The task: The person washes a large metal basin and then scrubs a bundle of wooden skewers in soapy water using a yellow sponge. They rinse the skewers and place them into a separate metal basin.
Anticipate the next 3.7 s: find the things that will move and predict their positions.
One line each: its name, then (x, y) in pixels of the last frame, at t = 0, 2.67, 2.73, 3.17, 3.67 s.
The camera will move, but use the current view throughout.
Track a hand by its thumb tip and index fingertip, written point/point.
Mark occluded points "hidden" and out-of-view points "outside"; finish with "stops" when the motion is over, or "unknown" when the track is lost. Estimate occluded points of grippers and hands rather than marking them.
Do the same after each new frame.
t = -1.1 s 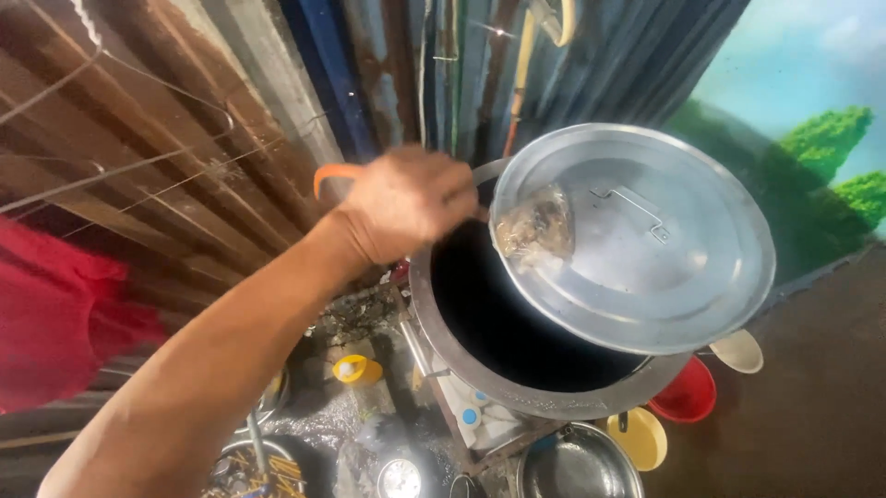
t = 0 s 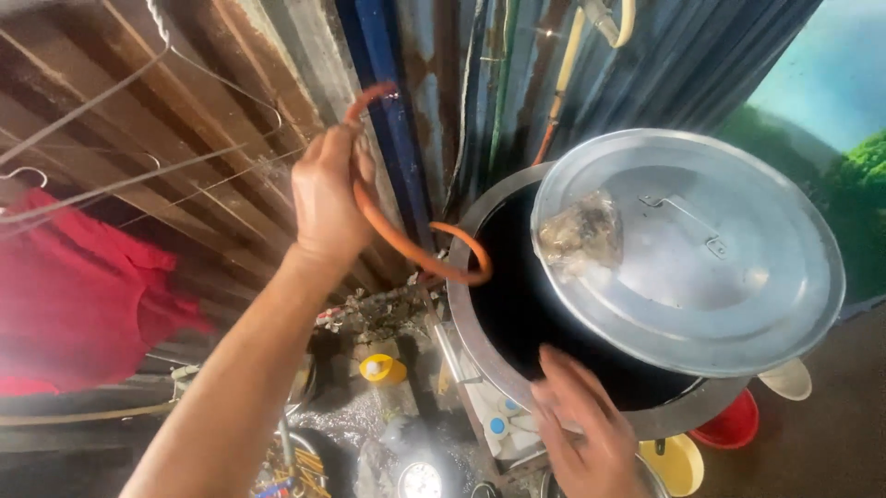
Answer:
orange hose: (381, 221) (394, 139) stops
large aluminium pot lid: (687, 250) (665, 266) (658, 272) (641, 291) (612, 286)
left hand: (354, 158)/(364, 155) (624, 236)/(610, 248) (616, 240)/(601, 253) (610, 248)/(592, 266) (573, 255)/(572, 255)

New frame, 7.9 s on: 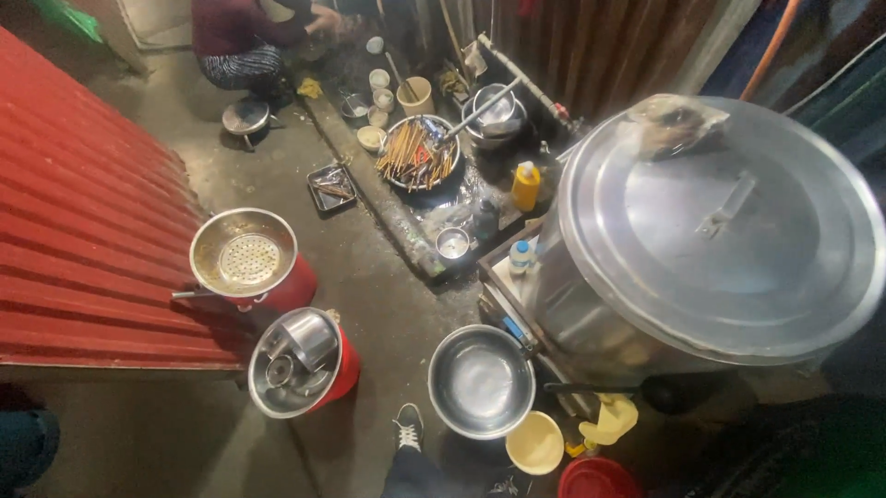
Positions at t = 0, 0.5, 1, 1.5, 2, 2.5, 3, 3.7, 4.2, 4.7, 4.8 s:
large steel basin: (480, 382) (480, 382) (480, 382) (480, 382) (480, 382) (480, 382) (493, 394) (433, 361) (395, 306) (363, 241) (358, 233)

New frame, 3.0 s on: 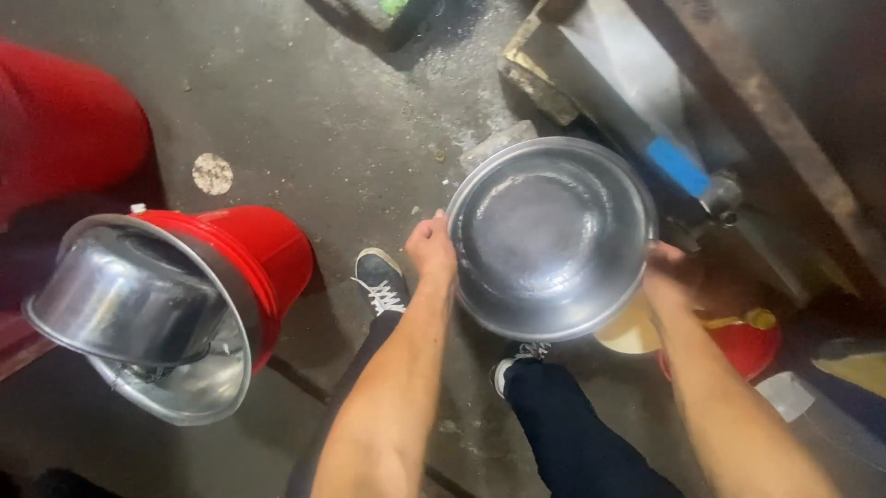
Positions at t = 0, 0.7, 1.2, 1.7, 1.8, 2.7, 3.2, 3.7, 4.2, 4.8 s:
large steel basin: (550, 238) (449, 285) (156, 442) hidden hidden hidden hidden hidden hidden hidden
left hand: (443, 217)/(451, 230) (285, 209)/(302, 240) outside unknown
right hand: (648, 246)/(647, 246) (601, 309)/(585, 306) outside/(860, 305) unknown

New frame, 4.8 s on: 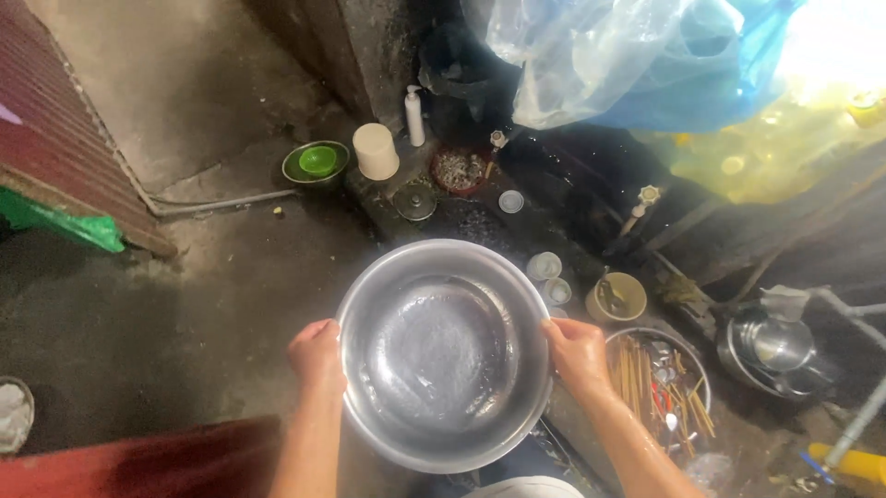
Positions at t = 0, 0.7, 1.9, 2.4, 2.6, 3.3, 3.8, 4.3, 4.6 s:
large steel basin: (444, 356) (486, 256) (496, 259) (484, 266) (486, 252) (491, 238) stops
left hand: (337, 325)/(335, 322) (392, 233)/(389, 230) (439, 221)/(440, 223) (439, 233)/(436, 235) (454, 221)/(449, 225) (456, 213)/(448, 223) (448, 220)/(446, 222) (474, 219)/(471, 210) (498, 306)/(493, 303)
right hand: (541, 322)/(544, 323) (570, 242)/(571, 247) (562, 283)/(560, 291) (537, 291)/(537, 295) (531, 287)/(528, 289) (529, 259)/(528, 262) (521, 262)/(522, 266) (563, 273)/(566, 277) (559, 314)/(565, 319)

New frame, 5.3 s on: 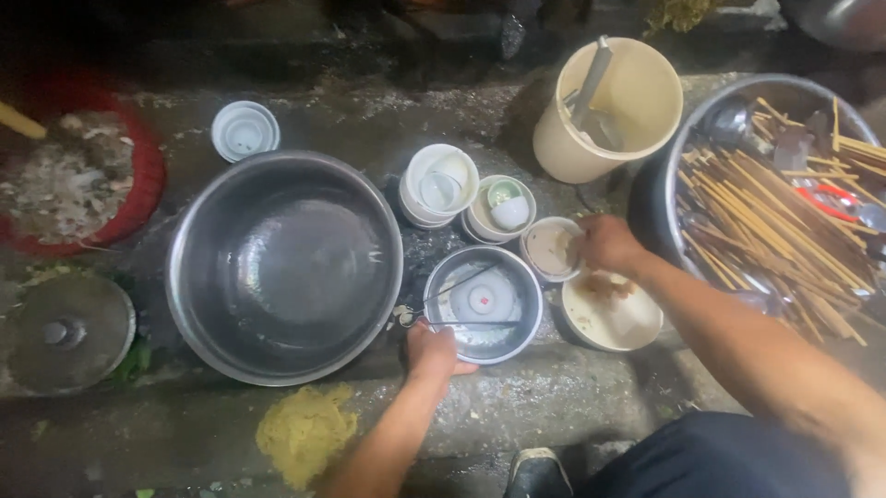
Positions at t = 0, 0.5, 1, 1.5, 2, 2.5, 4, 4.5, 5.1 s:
small steel bowl with tongs: (482, 304) (506, 274) (382, 83) (393, 104) (392, 111) stops
small white bowl with brownish residue: (554, 249) (584, 231) (570, 234) (581, 233) (583, 203) (514, 128) (485, 91) stops
stack of bowls with green cup: (501, 208) (501, 208) (501, 208) (501, 208) (501, 208) (501, 208) (513, 199) (521, 140) (410, 86)
stack of white bowls: (439, 184) (439, 184) (439, 184) (439, 184) (439, 184) (439, 182) (444, 189) (455, 197) (452, 196)
left hand: (450, 328)/(425, 323) (442, 285)/(428, 281) (343, 104)/(328, 105) (367, 124)/(351, 129) (473, 214)/(439, 211) (439, 185)/(411, 210) (440, 199)/(402, 185) (446, 206)/(407, 182) (442, 207)/(407, 186)
right hand: (581, 238)/(576, 235) (600, 238)/(596, 236) (595, 238)/(595, 237) (603, 247)/(597, 245) (605, 222)/(601, 213) (537, 150)/(533, 150) (516, 196)/(515, 204) (522, 136)/(523, 141) (429, 78)/(441, 82)

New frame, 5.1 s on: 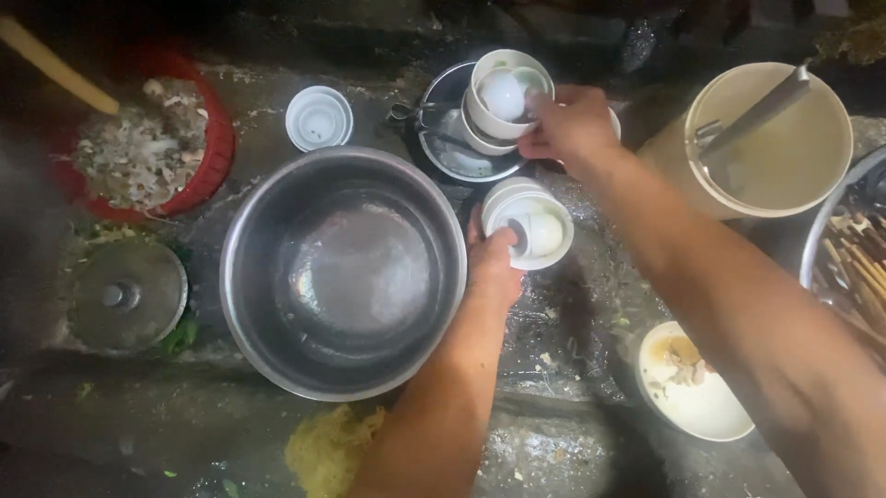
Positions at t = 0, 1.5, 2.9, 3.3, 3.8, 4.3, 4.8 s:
stack of white bowls: (527, 225) (601, 176) (646, 125) (648, 125) stops
shallow cream bowl with food scraps: (696, 382) (696, 382) (696, 382) (696, 382) (696, 382) (671, 375) (494, 214)
left hand: (515, 238)/(478, 204) (573, 176)/(553, 150) (620, 155)/(579, 146) (603, 144)/(569, 148) (630, 170)/(625, 178) (597, 378)/(593, 395) (437, 211)/(448, 195)
right hand: (530, 93)/(540, 96) (635, 175)/(621, 179) (667, 150)/(670, 151) (677, 154)/(665, 160) (686, 323)/(677, 329) (677, 336)/(680, 334) (672, 212)/(643, 235)

